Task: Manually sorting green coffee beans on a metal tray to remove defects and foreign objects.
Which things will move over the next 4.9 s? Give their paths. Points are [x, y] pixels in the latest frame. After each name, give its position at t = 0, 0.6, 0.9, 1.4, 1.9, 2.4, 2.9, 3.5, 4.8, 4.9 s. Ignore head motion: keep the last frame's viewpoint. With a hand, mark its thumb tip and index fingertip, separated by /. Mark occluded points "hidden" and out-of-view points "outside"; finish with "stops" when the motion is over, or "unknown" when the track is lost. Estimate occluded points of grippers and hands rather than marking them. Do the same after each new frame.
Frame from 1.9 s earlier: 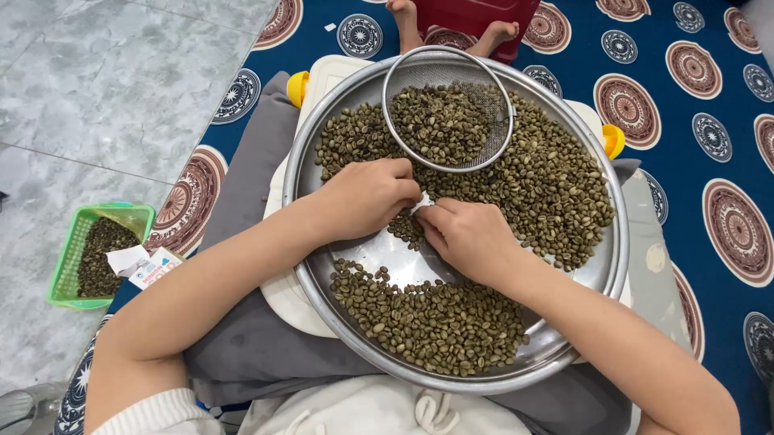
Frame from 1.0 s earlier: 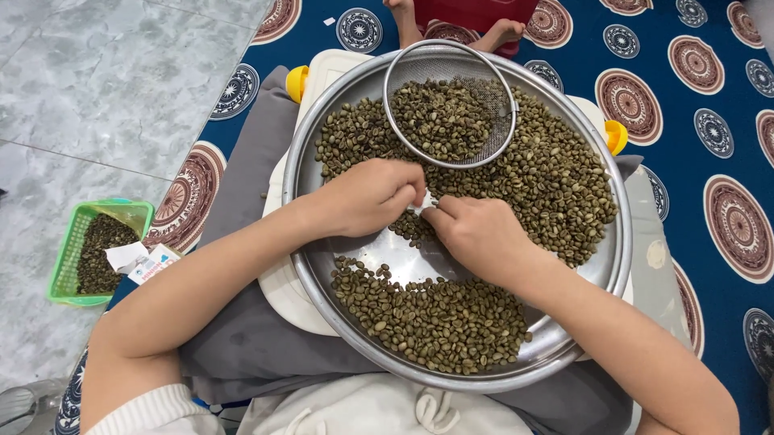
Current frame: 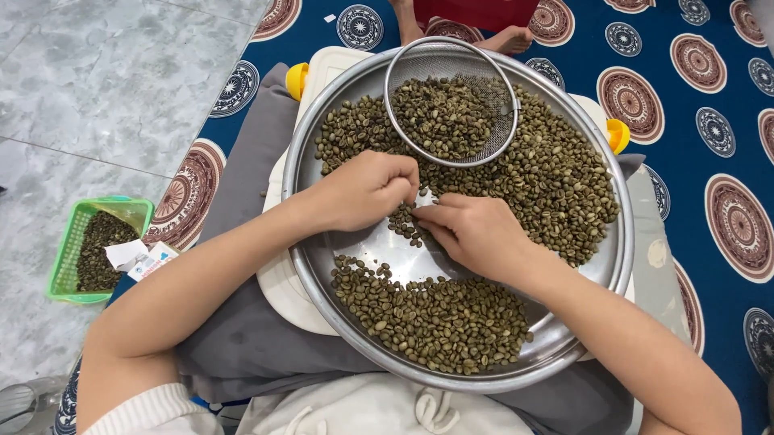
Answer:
small batch of green coffee beans: [406, 224] [408, 219] [412, 220] [402, 216] [403, 208] [408, 206] [402, 208] [401, 210] [416, 225] [411, 225]
left hand: [398, 182]/[409, 205] [368, 251]/[367, 255] [383, 222]/[382, 234] [381, 205]/[395, 213] [385, 220]/[389, 221] [392, 219]/[390, 215] [376, 196]/[382, 196] [383, 187]/[376, 183] [364, 168]/[378, 172] [362, 175]/[376, 186]
right hand: [429, 219]/[420, 214] [454, 195]/[449, 200] [459, 205]/[442, 215] [428, 229]/[416, 225] [421, 219]/[412, 220] [423, 202]/[409, 192] [421, 198]/[414, 188] [420, 196]/[403, 194] [425, 194]/[410, 194] [412, 207]/[399, 193]

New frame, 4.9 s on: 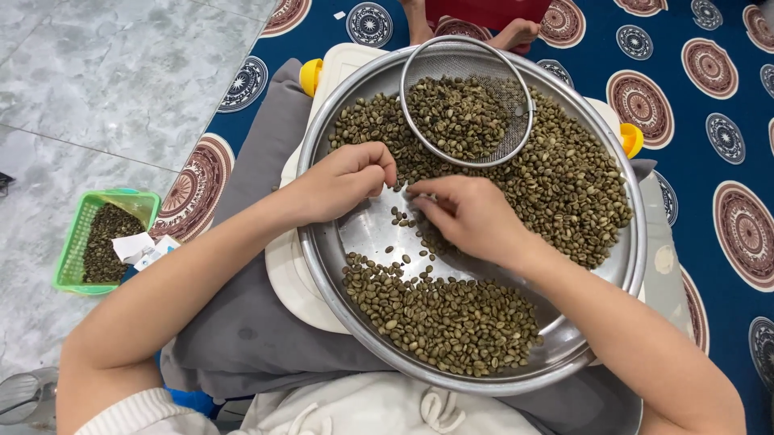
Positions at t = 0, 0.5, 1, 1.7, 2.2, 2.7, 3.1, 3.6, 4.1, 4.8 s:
small batch of green coffee beans: [421, 227] [416, 229] [431, 236] [424, 235] [426, 238] [426, 237] [426, 240] [426, 237] [423, 239] [433, 240]
left hand: [374, 176]/[388, 187] [373, 186]/[386, 194] [381, 218]/[387, 217] [372, 190]/[392, 210] [410, 211]/[409, 211] [410, 211]/[414, 215] [407, 210]/[415, 210] [393, 187]/[403, 215] [394, 256]/[392, 258] [396, 274]/[396, 272]
right hand: [422, 209]/[410, 195] [419, 202]/[424, 199] [443, 189]/[431, 187] [446, 194]/[440, 187] [436, 198]/[435, 194] [449, 201]/[441, 195] [439, 211]/[438, 201] [443, 214]/[437, 207] [438, 228]/[432, 223] [463, 212]/[451, 219]

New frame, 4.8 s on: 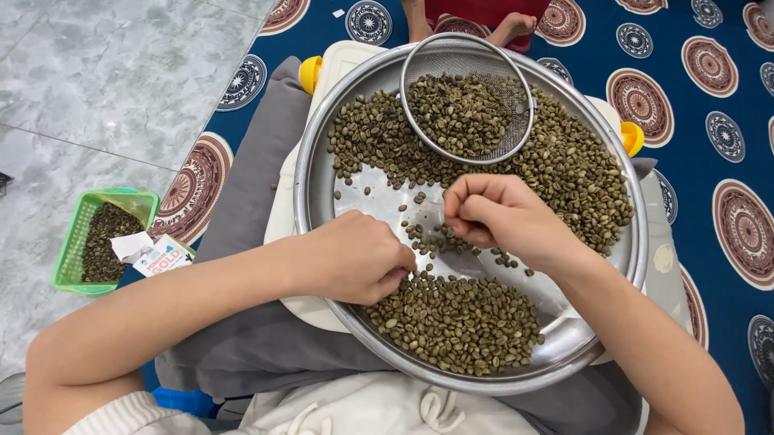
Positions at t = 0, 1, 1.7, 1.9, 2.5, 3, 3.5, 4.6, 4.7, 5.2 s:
small batch of green coffee beans: [433, 239] [468, 244] [446, 241] [443, 237] [440, 237] [416, 251] hidden hidden hidden hidden
left hand: [395, 273]/[395, 272] [470, 227]/[464, 227] [484, 192]/[481, 206] [434, 187]/[437, 211] [397, 200]/[393, 188] [386, 226]/[379, 221] [371, 194]/[370, 183] [453, 52]/[439, 70] [470, 39]/[462, 51] [437, 158]/[442, 122]
right hand: [463, 210]/[451, 218] [504, 251]/[502, 243] [497, 246]/[495, 236] [514, 252]/[507, 248] [530, 237]/[550, 251] [466, 219]/[486, 232] [440, 200]/[460, 207] [471, 83]/[468, 108] [482, 66]/[459, 79] [574, 202]/[583, 189]

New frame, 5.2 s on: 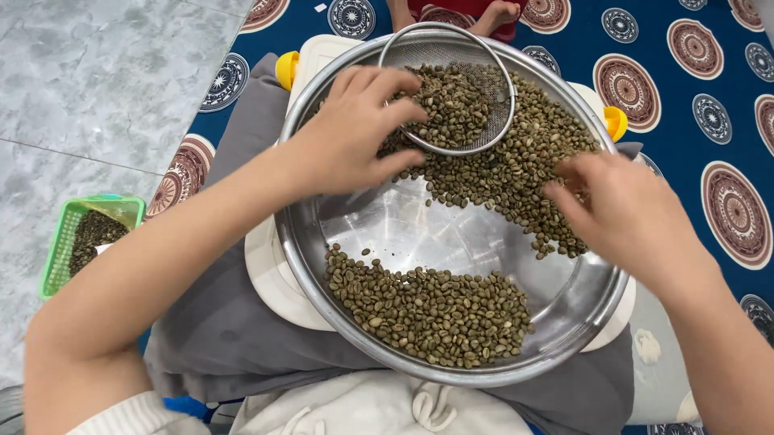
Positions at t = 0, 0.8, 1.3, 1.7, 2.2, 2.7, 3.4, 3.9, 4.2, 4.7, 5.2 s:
larger batch of green coffee beans: [466, 185] [460, 208] [454, 217] [447, 218] [454, 220] [449, 224] [452, 223] [451, 223] [446, 223] [456, 224] [467, 225]
left hand: [416, 155]/[419, 119] [380, 197]/[401, 194] [438, 195]/[442, 186] [428, 197]/[437, 193] [431, 194]/[437, 195] [432, 188]/[442, 189] [421, 191]/[428, 193] [433, 178]/[435, 183] [430, 181]/[423, 192] [432, 196]/[437, 197] [446, 190]/[442, 190]
right hand: [556, 193]/[565, 180] [507, 203]/[494, 188] [468, 199]/[459, 196] [460, 205]/[458, 200] [472, 199]/[467, 195] [465, 197]/[456, 201] [473, 197]/[470, 193] [473, 200]/[467, 198] [463, 199]/[452, 193] [468, 199]/[462, 193] [521, 183]/[503, 179]

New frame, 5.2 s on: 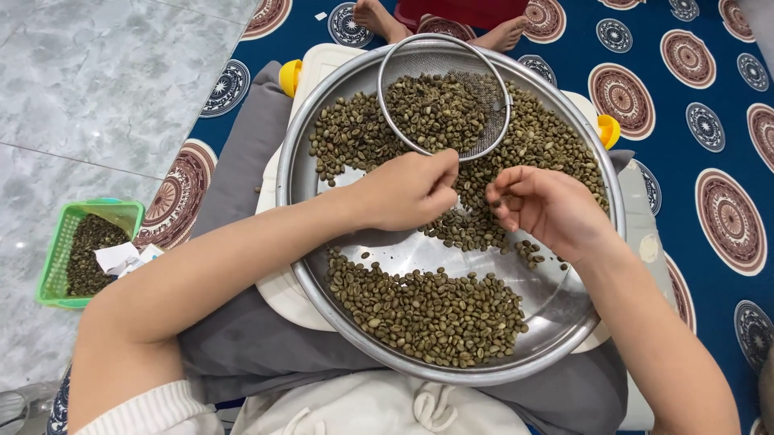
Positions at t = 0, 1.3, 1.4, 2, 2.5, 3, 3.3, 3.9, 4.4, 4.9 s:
larger batch of green coffee beans: [466, 225] [448, 224] [446, 225] [460, 227] [451, 227] [450, 227] [444, 226] [456, 229] [456, 229] [449, 226]
left hand: [445, 191]/[441, 191] [437, 180]/[438, 195] [437, 184]/[438, 199] [432, 207]/[433, 207] [447, 189]/[434, 199] [430, 178]/[429, 200] [426, 183]/[427, 206] [432, 174]/[423, 196] [453, 94]/[456, 109] [439, 147]/[437, 153]
right hand: [519, 184]/[501, 180] [471, 224]/[466, 213] [468, 223]/[465, 215] [491, 203]/[472, 212] [478, 217]/[470, 214] [487, 216]/[469, 213] [468, 220]/[464, 215] [489, 97]/[465, 94] [496, 59]/[503, 16] [463, 212]/[455, 208]

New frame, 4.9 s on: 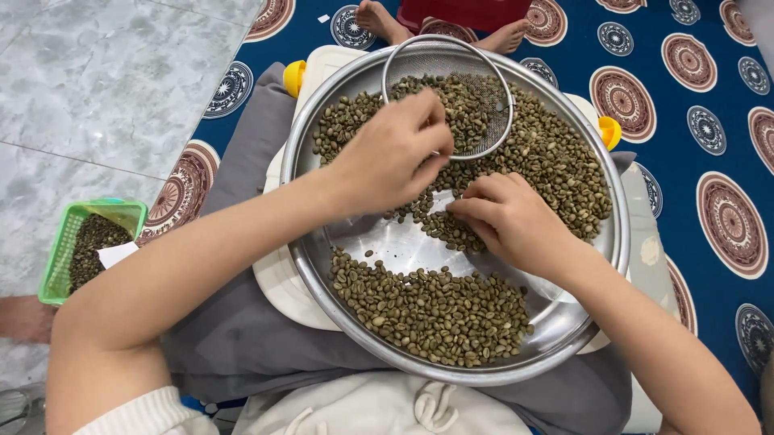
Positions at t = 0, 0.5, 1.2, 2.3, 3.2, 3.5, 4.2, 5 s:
larger batch of green coffee beans: [450, 227] [434, 223] [429, 220] [442, 241] [456, 244] [454, 247] [454, 248] [457, 232]
left hand: [440, 148]/[438, 155] [434, 170]/[428, 169] [433, 168]/[426, 170] [440, 222]/[439, 223] [444, 217]/[449, 217] [443, 232]/[446, 233] [443, 218]/[450, 229] [441, 151]/[443, 153]
right hand: [464, 213]/[456, 209] [444, 211]/[454, 216] [448, 223]/[454, 225] [452, 238]/[457, 238] [479, 226]/[461, 221] [466, 231]/[461, 230] [463, 230]/[455, 227] [474, 181]/[465, 175]

